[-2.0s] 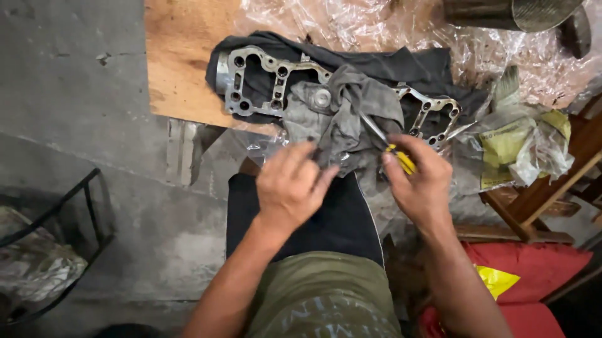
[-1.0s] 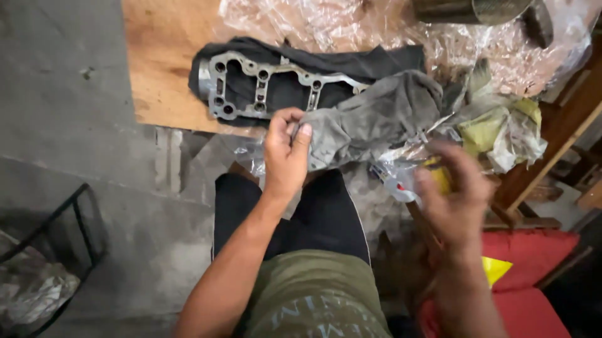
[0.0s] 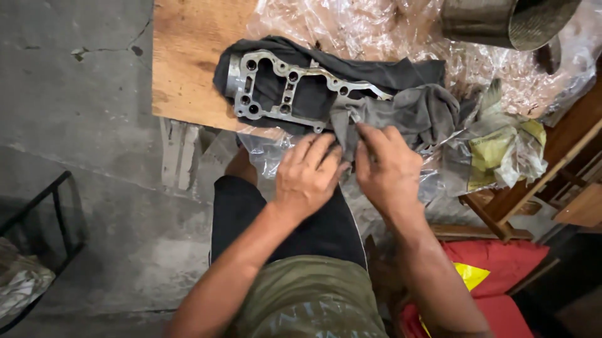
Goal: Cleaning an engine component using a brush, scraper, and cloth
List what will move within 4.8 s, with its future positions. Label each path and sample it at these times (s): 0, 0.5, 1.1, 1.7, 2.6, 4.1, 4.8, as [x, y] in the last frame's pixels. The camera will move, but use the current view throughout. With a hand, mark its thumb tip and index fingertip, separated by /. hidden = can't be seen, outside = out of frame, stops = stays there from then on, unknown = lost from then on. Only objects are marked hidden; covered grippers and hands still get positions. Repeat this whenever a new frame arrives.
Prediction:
grey cloth rag: [395, 117] [403, 113] [404, 116] [404, 116] [406, 122] [395, 119] [372, 133]
yellow-handled metal scraper: [365, 139] [360, 140] [365, 145] [352, 121] [345, 116] [358, 123] [341, 83]
left hand: [349, 162]/[341, 148] [333, 143]/[343, 125] [334, 135]/[341, 123] [316, 138]/[333, 70] [312, 122]/[336, 71] [314, 133]/[337, 72] [314, 129]/[334, 73]
right hand: [359, 141]/[355, 125] [350, 142]/[354, 121] [362, 154]/[360, 134] [358, 143]/[352, 116] [344, 131]/[337, 104] [359, 137]/[351, 108] [360, 93]/[364, 94]

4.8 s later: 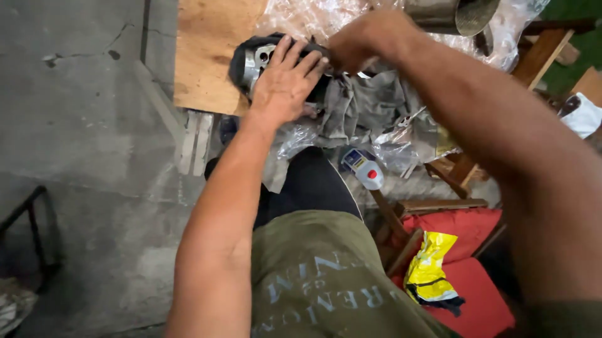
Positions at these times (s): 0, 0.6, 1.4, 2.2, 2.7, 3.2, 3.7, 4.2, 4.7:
grey cloth rag: [365, 105] [380, 99] [342, 115] [383, 94] [397, 105] [398, 110] [393, 117] [389, 125] [375, 106]
yellow-handled metal scraper: [337, 66] [326, 103] hidden [361, 105] [404, 157] [402, 161] [385, 154] [383, 165] [357, 120]
left hand: [312, 110]/[326, 60] [304, 87]/[324, 62] [313, 114]/[321, 70] [317, 113]/[328, 58] [365, 145]/[368, 129] [358, 128]/[349, 124] [375, 165]/[359, 171] [373, 146]/[368, 123] [339, 116]/[331, 112]
right hand: [354, 72]/[356, 74] [325, 97]/[333, 80] [331, 96]/[323, 82] [359, 100]/[364, 78] [400, 165]/[403, 142] [397, 161]/[393, 142] [377, 151]/[374, 130] [377, 161]/[380, 145] [354, 119]/[345, 111]

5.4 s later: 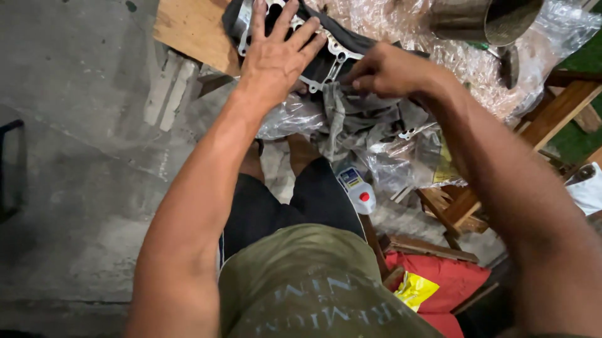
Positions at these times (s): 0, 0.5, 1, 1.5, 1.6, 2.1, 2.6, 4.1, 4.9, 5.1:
grey cloth rag: [362, 111] [373, 116] [357, 122] [365, 108] [358, 108] [319, 101] [332, 88] [338, 78] [344, 93] [353, 100]
yellow-handled metal scraper: [356, 86] [350, 97] [345, 108] [340, 118] [351, 118] [321, 82] [324, 83] [312, 80] [298, 95] [303, 96]
left hand: [298, 78]/[326, 33] [306, 87]/[323, 36] [297, 81]/[324, 37] [310, 91]/[301, 31] [297, 108]/[284, 78] [281, 81]/[269, 31] [303, 82]/[293, 65] [263, 56]/outside [256, 50]/[297, 9] [280, 72]/[301, 15]
right hand: [355, 87]/[340, 85] [344, 103]/[342, 88] [349, 91]/[344, 95] [347, 126]/[341, 110] [356, 120]/[353, 102] [321, 90]/[311, 76] [321, 94]/[316, 77] [314, 88]/[307, 75] [295, 96]/[298, 81] [302, 108]/[297, 83]

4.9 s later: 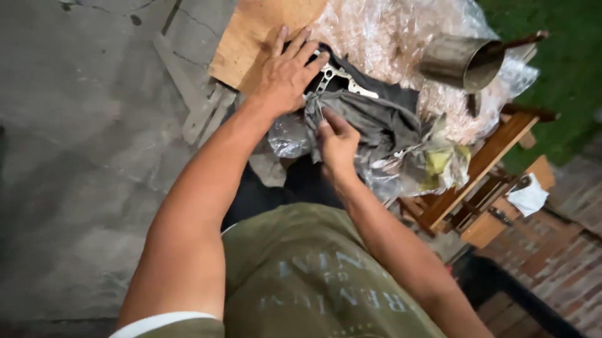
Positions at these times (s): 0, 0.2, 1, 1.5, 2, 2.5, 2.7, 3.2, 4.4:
grey cloth rag: [362, 120] [370, 126] [339, 122] [363, 119] [370, 115] [368, 108] [376, 111] [359, 103] [351, 121]
yellow-handled metal scraper: [324, 120] [328, 121] [345, 104] [368, 134] [369, 136] [359, 113] [361, 120] [355, 94] hidden
left hand: [290, 83]/[327, 54] [306, 100]/[329, 57] [299, 82]/[334, 53] [300, 100]/[336, 60] [328, 109]/[312, 88] [330, 99]/[329, 70] [338, 106]/[339, 107] [320, 78]/[323, 54] [318, 114]/[333, 63]
right hand: [322, 121]/[323, 109] [328, 131]/[323, 110] [346, 104]/[336, 101] [368, 141]/[371, 122] [367, 145]/[364, 129] [355, 123]/[354, 109] [355, 129]/[352, 115] [351, 95]/[351, 93] [345, 74]/[350, 77]

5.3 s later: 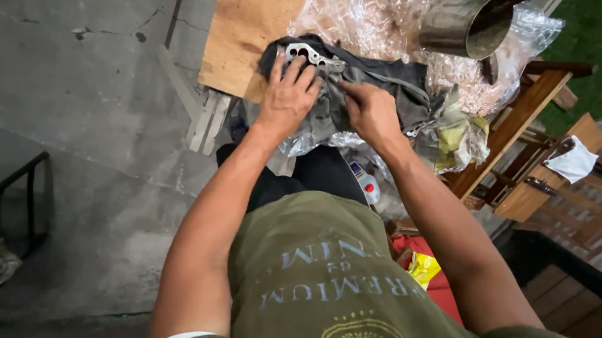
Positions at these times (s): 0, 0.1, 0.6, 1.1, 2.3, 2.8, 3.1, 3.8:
grey cloth rag: [362, 92] [359, 92] [357, 94] [347, 107] [365, 99] [380, 96] [370, 84] [380, 79]
yellow-handled metal scraper: [348, 94] [343, 88] [339, 85] [336, 76] [328, 101] [383, 120] [385, 117] [381, 88]
left hand: [312, 87]/[317, 77] [319, 103]/[319, 70] [313, 76]/[321, 68] [290, 95]/[318, 49] [288, 84]/[319, 48] [346, 116]/[341, 90] [346, 86]/[338, 73] [335, 61]/[332, 57]
right hand: [347, 101]/[339, 83] [342, 94]/[336, 78] [341, 88]/[331, 74] [342, 78]/[328, 71] [328, 91]/[329, 79] [385, 122]/[385, 106] [385, 119]/[382, 107] [381, 94]/[376, 80]

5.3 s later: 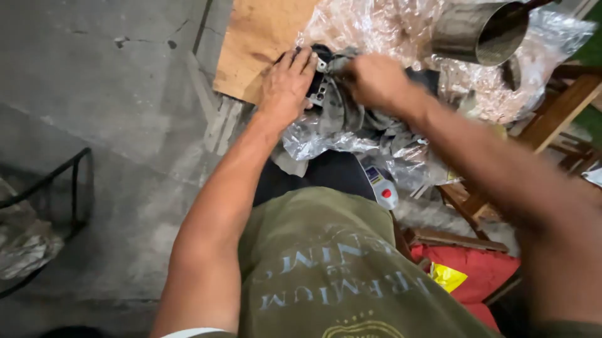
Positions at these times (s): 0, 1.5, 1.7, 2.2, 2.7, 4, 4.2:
grey cloth rag: [353, 101] [366, 86] [366, 86] [397, 97] [378, 81] [355, 85] [371, 98]
yellow-handled metal scraper: [346, 77] [428, 59] [401, 116] [443, 114] [404, 113] [344, 98] [331, 101]
left hand: [305, 102]/[314, 55] [307, 106]/[313, 55] [339, 104]/[338, 71] [401, 137]/[410, 124] [331, 105]/[341, 73] [299, 87]/[317, 60] [308, 85]/[317, 65]
right hand: [341, 78]/[339, 84] [424, 76]/[419, 55] [398, 122]/[397, 105] [442, 121]/[447, 107] [406, 122]/[404, 109] [338, 99]/[337, 84] [338, 92]/[341, 94]

